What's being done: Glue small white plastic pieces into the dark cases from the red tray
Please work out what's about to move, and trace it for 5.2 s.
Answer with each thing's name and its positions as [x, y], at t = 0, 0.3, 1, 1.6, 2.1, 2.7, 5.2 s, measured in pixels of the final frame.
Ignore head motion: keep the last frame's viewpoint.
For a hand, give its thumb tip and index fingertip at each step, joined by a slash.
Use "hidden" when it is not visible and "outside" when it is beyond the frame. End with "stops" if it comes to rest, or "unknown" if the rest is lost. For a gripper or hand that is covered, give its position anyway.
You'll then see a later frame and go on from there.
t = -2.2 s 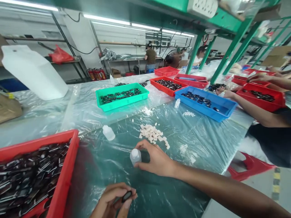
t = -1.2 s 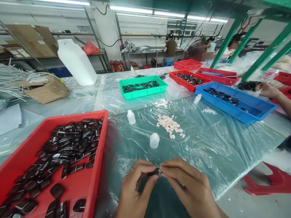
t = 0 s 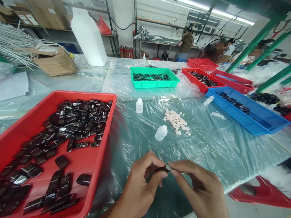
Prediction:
left hand: [167, 169]/[167, 173] [167, 168]/[164, 175] [165, 168]/[168, 170] [166, 171]/[168, 174] [166, 172]/[167, 176] [162, 172]/[165, 177] [163, 185]/[170, 177]
right hand: [174, 173]/[171, 169] [172, 181]/[163, 174] [192, 149]/[190, 152] [176, 169]/[171, 168] [175, 174]/[171, 174] [172, 180]/[166, 172] [180, 131]/[176, 129]

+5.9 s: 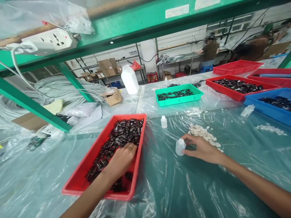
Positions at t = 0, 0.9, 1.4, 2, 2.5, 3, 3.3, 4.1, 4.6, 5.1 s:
translucent glue squeeze bottle: [181, 147] [194, 145] [195, 146] [200, 150] [202, 151] [202, 151] [204, 154] [205, 155] [203, 143] [202, 147]
left hand: [134, 153]/[135, 152] [178, 152]/[178, 151] [176, 154]/[180, 147] [176, 154]/[181, 148] [177, 155]/[182, 149] [177, 156]/[182, 149] [177, 155]/[182, 149] [177, 156]/[183, 150] [184, 158]/[183, 149] [179, 154]/[185, 146]
right hand: [181, 151]/[181, 146] [195, 149]/[191, 139] [197, 150]/[191, 140] [206, 157]/[194, 145] [204, 158]/[195, 145] [204, 159]/[196, 146] [211, 163]/[200, 150] [207, 163]/[203, 159] [201, 148]/[198, 137] [200, 152]/[196, 141]

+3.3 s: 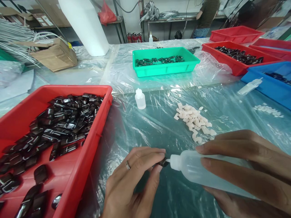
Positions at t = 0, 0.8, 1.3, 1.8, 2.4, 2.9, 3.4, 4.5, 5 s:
translucent glue squeeze bottle: [211, 171] [211, 171] [214, 152] [210, 160] [206, 166] [212, 171] hidden hidden [186, 133]
small dark plastic case: [163, 162] [164, 163] [157, 167] [161, 165] [160, 166] [162, 166] [162, 166] [162, 165] [153, 158]
left hand: [153, 165]/[166, 159] [154, 167]/[168, 161] [167, 174]/[167, 158] [159, 166]/[173, 154] [158, 167]/[168, 160] [159, 168]/[168, 160] [161, 168]/[170, 159] [161, 169]/[169, 160] [155, 160]/[157, 153]
right hand: [222, 191]/[207, 171] [215, 191]/[211, 190] [208, 161]/[210, 141] [203, 169]/[202, 151] [209, 177]/[200, 160] [213, 182]/[204, 167] unknown

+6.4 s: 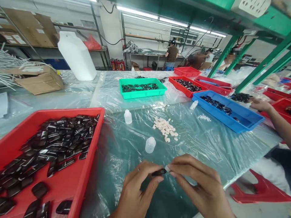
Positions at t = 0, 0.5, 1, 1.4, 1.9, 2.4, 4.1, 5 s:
small dark plastic case: [159, 173] [155, 173] [163, 179] [163, 178] [162, 176] [164, 182] hidden hidden
small white plastic piece: [167, 169] [160, 171] [170, 177] [170, 176] [169, 174] [170, 181] hidden hidden
tiny white plastic insert: hidden hidden hidden hidden [175, 175] [172, 181] hidden hidden
left hand: [159, 175]/[165, 171] [159, 174]/[163, 176] [165, 179]/[170, 177] unknown
right hand: [175, 174]/[169, 169] [165, 180]/[159, 174] [190, 127]/[187, 126] unknown

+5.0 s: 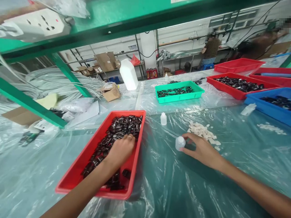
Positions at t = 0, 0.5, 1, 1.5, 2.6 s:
translucent glue squeeze bottle: [181, 144] [190, 142] [192, 145] [197, 148] [200, 150]
left hand: [133, 142]/[133, 142] [180, 156]/[184, 157] [173, 153]/[178, 145] [173, 154]/[179, 148] [172, 155]/[180, 149]
right hand: [181, 146]/[181, 141] [192, 148]/[188, 137] [196, 149]/[190, 139] [203, 155]/[193, 145] [206, 158]/[194, 146]

